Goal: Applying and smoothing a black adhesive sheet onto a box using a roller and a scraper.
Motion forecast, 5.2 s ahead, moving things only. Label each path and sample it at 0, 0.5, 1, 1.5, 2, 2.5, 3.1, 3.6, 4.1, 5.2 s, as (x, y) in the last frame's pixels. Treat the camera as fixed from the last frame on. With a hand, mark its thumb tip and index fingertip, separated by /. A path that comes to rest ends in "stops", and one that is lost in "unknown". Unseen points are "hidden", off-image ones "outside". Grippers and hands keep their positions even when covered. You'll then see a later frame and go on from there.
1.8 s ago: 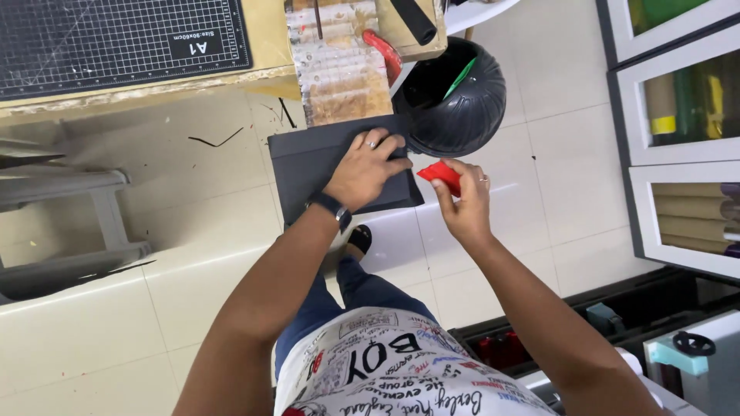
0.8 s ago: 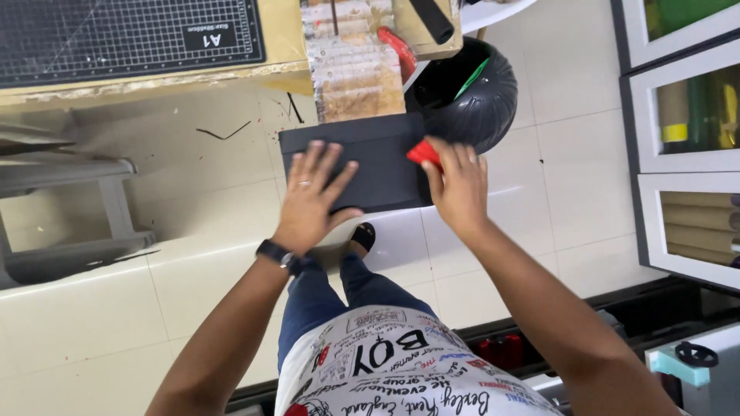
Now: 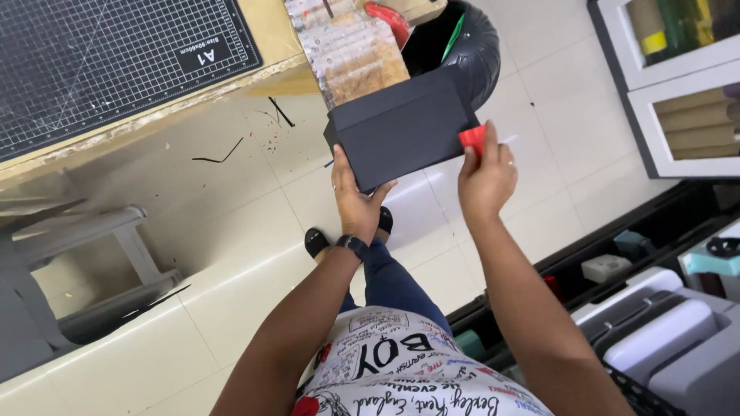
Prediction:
black-covered cardboard box: (401, 129) (402, 130) (408, 126) (404, 125) (403, 132) (382, 252) outside outside outside outside
red plastic scraper: (473, 139) (415, 158) (355, 142) (370, 116) (479, 124) (448, 247) outside outside outside outside
left hand: (391, 184)/(334, 147) (390, 187)/(334, 149) (371, 170)/(335, 152) (385, 184)/(330, 146) (371, 160)/(332, 146) (338, 292)/(306, 272) outside outside outside outside
right hand: (471, 151)/(490, 125) (416, 170)/(425, 157) (355, 157)/(363, 124) (367, 132)/(382, 115) (451, 125)/(463, 121) (430, 257)/(448, 258) outside outside (78, 27)/outside outside

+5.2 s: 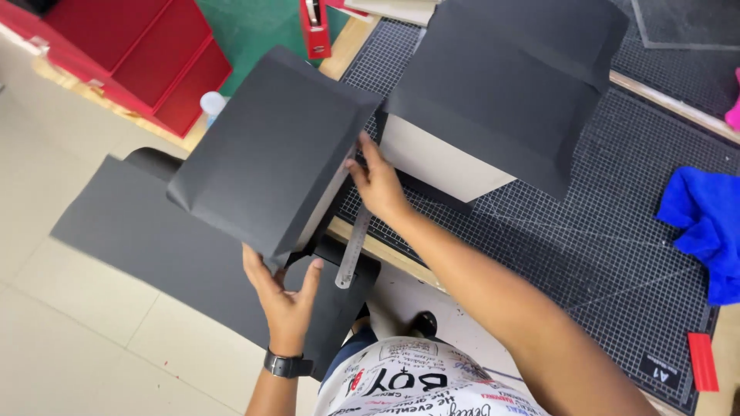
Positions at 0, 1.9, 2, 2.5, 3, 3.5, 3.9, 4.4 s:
black-covered cardboard box: (272, 156) (298, 120) stops
L-shaped metal square ruler: hidden outside outside (624, 36) (579, 67) (555, 164) (532, 215) (515, 232)
left hand: (317, 263)/(248, 237) (593, 234)/(600, 218) (581, 235)/(589, 217) (539, 240)/(534, 221) (541, 237)/(540, 220) (536, 237)/(534, 218) (503, 285)/(506, 264) (458, 189)/(500, 111)

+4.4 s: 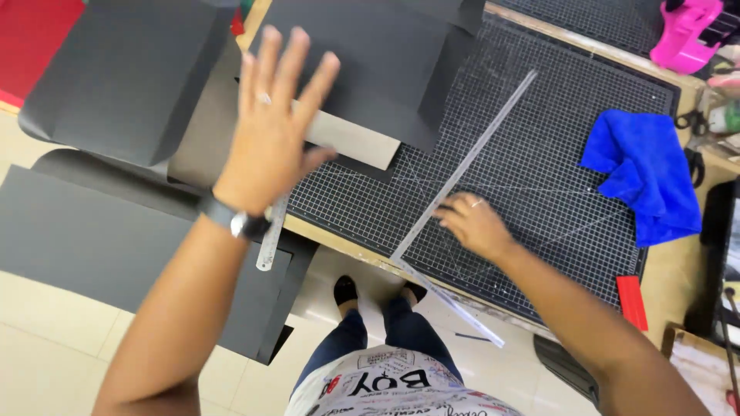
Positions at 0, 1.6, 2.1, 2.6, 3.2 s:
L-shaped metal square ruler: (439, 199) (538, 242) (577, 229) stops
black-covered cardboard box: (358, 79) (352, 120) (332, 187) (470, 197) (483, 162)
left hand: (335, 155)/(336, 59) (330, 119)/(335, 43) (295, 187)/(299, 173) (491, 255)/(496, 226) (446, 226)/(439, 211)
right hand: (441, 222)/(432, 211) (622, 282)/(626, 282) (572, 231)/(584, 222) (596, 265)/(618, 255) outside

